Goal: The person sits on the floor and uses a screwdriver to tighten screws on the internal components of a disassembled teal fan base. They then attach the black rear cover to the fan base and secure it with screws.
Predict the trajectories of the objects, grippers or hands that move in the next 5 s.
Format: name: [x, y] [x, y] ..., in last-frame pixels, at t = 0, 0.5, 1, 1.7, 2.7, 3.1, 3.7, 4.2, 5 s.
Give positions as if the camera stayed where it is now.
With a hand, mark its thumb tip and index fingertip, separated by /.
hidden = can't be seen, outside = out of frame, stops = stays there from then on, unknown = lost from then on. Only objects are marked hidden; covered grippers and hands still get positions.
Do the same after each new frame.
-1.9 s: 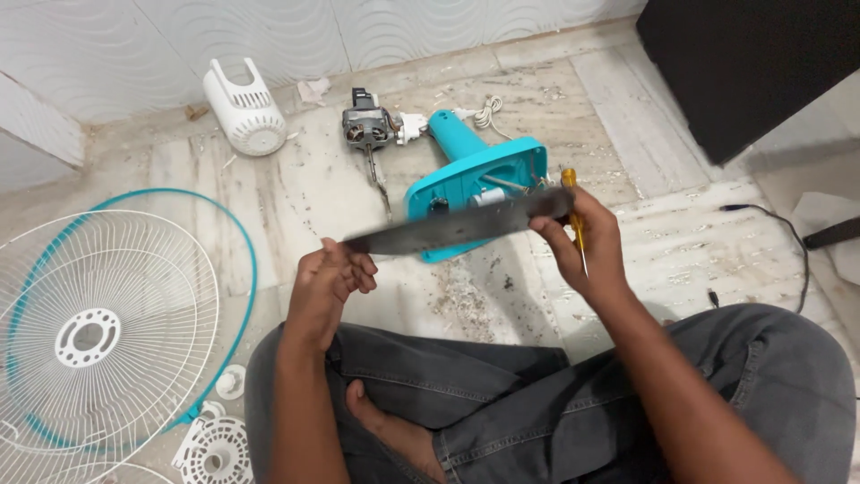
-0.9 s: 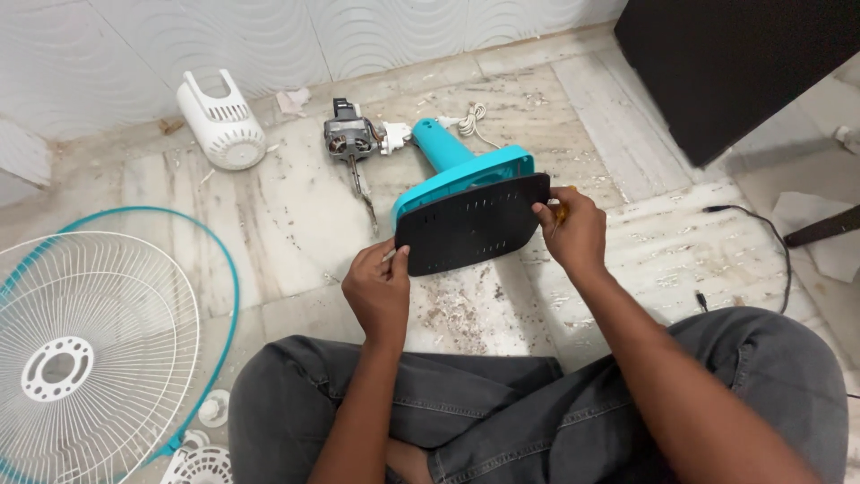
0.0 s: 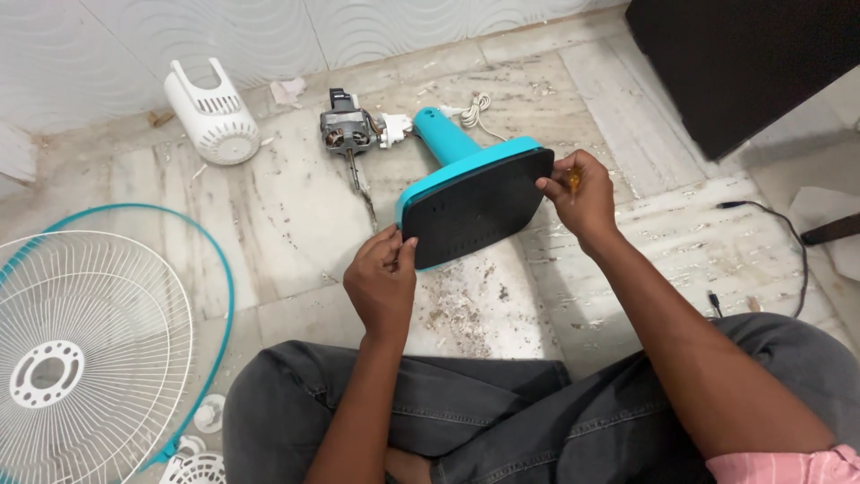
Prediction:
black base cover plate: [476, 210] [458, 226] [446, 229] [444, 228] [437, 243] [473, 206] [448, 227] [443, 224] [437, 223]
teal fan base: [465, 165] [452, 181] [443, 179] [441, 177] [434, 170] stops
yellow-handled screwdriver: [574, 183] [566, 205] [552, 210] [549, 209] [504, 220] [567, 211] [572, 206] [553, 203] [551, 195]
left hand: [410, 241]/[398, 234] [380, 239]/[370, 233] [365, 235]/[358, 220] [362, 229]/[359, 221] [372, 238]/[385, 225] [375, 221]/[344, 214] [356, 226]/[356, 215] [362, 225]/[359, 212] [359, 225]/[349, 212]
right hand: [539, 180]/[556, 176] [525, 204]/[542, 199] [522, 200]/[533, 209] [521, 201]/[530, 209] [464, 236]/[473, 195] [528, 187]/[531, 182] [530, 191]/[536, 186] [517, 195]/[531, 187] [515, 183]/[529, 179]

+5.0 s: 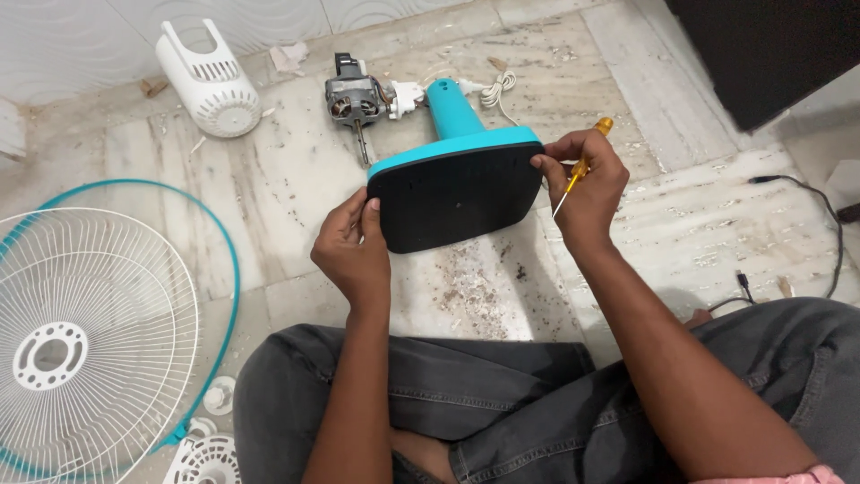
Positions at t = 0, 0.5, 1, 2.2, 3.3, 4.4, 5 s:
black base cover plate: [456, 199] [459, 199] [456, 202] [460, 198] [465, 198] [420, 177] [454, 151]
teal fan base: [456, 142] [458, 141] [460, 143] [461, 141] [460, 135] [403, 91] [439, 66]
yellow-handled screwdriver: [579, 168] [579, 162] [565, 165] [567, 165] [581, 158] [546, 174] [563, 165]
left hand: [372, 201]/[361, 187] [375, 200]/[366, 189] [378, 200]/[366, 174] [390, 185]/[382, 158] [397, 189]/[389, 187] [330, 182]/[347, 186] [385, 192]/[367, 155]
right hand: [539, 155]/[556, 151] [537, 152]/[546, 134] [532, 150]/[536, 131] [537, 149]/[539, 141] [545, 141]/[559, 140] [505, 184]/[512, 149] [536, 164]/[536, 140]

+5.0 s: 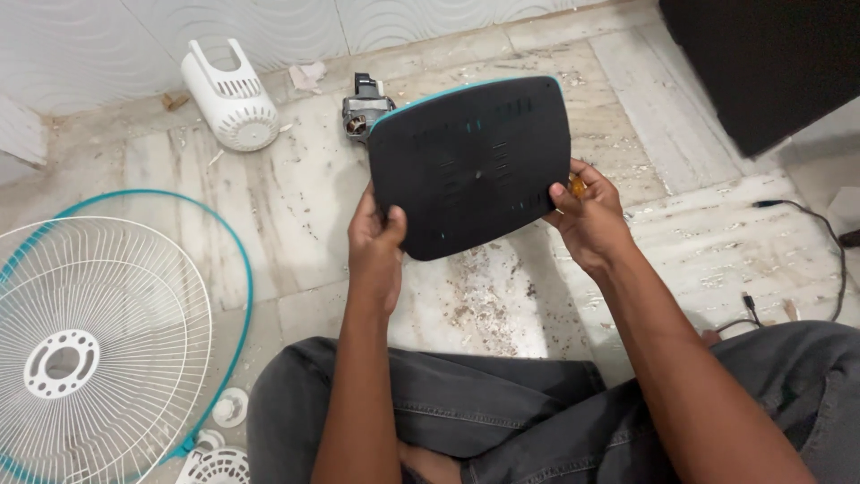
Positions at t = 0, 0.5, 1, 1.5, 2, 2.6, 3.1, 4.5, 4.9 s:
black base cover plate: [472, 171] [479, 200] [476, 218] [466, 224] [464, 223] [471, 236] [478, 234] [509, 213] [510, 213]
teal fan base: [464, 90] [472, 134] [477, 165] [471, 170] [468, 167] [468, 182] [470, 180] [486, 173] [487, 173]
yellow-handled screwdriver: [576, 187] [566, 203] [573, 189] [561, 188] [607, 204] [649, 218] [635, 219] [504, 227] [508, 229]
left hand: [404, 208]/[387, 172] [419, 237]/[390, 187] [423, 226]/[396, 192] [398, 201]/[391, 194] [397, 219]/[384, 187] [407, 227]/[390, 196] [419, 222]/[404, 198] [445, 227]/[440, 202] [446, 228]/[440, 201]
right hand: [550, 185]/[550, 162] [539, 202]/[540, 189] [542, 186]/[548, 164] [529, 187]/[540, 166] [591, 166]/[594, 168] [628, 239]/[639, 235] [637, 238]/[637, 234] [467, 221]/[483, 215] [467, 220]/[474, 223]

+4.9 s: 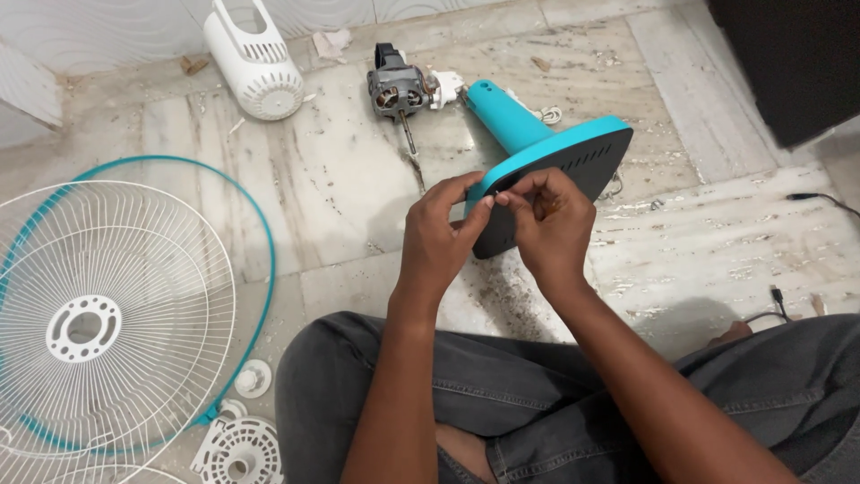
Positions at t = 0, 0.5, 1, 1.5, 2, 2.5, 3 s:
yellow-handled screwdriver: [550, 203] [559, 205] [554, 238] [531, 237] stops
left hand: [489, 199]/[482, 171] [494, 198]/[482, 171] [496, 202]/[487, 168] [498, 201]/[489, 167] [499, 197]/[491, 165] [500, 195]/[490, 163] [508, 186]/[497, 154]
right hand: [506, 192]/[515, 195] [501, 204]/[517, 198] [539, 264]/[545, 232] [534, 252]/[538, 235] stops

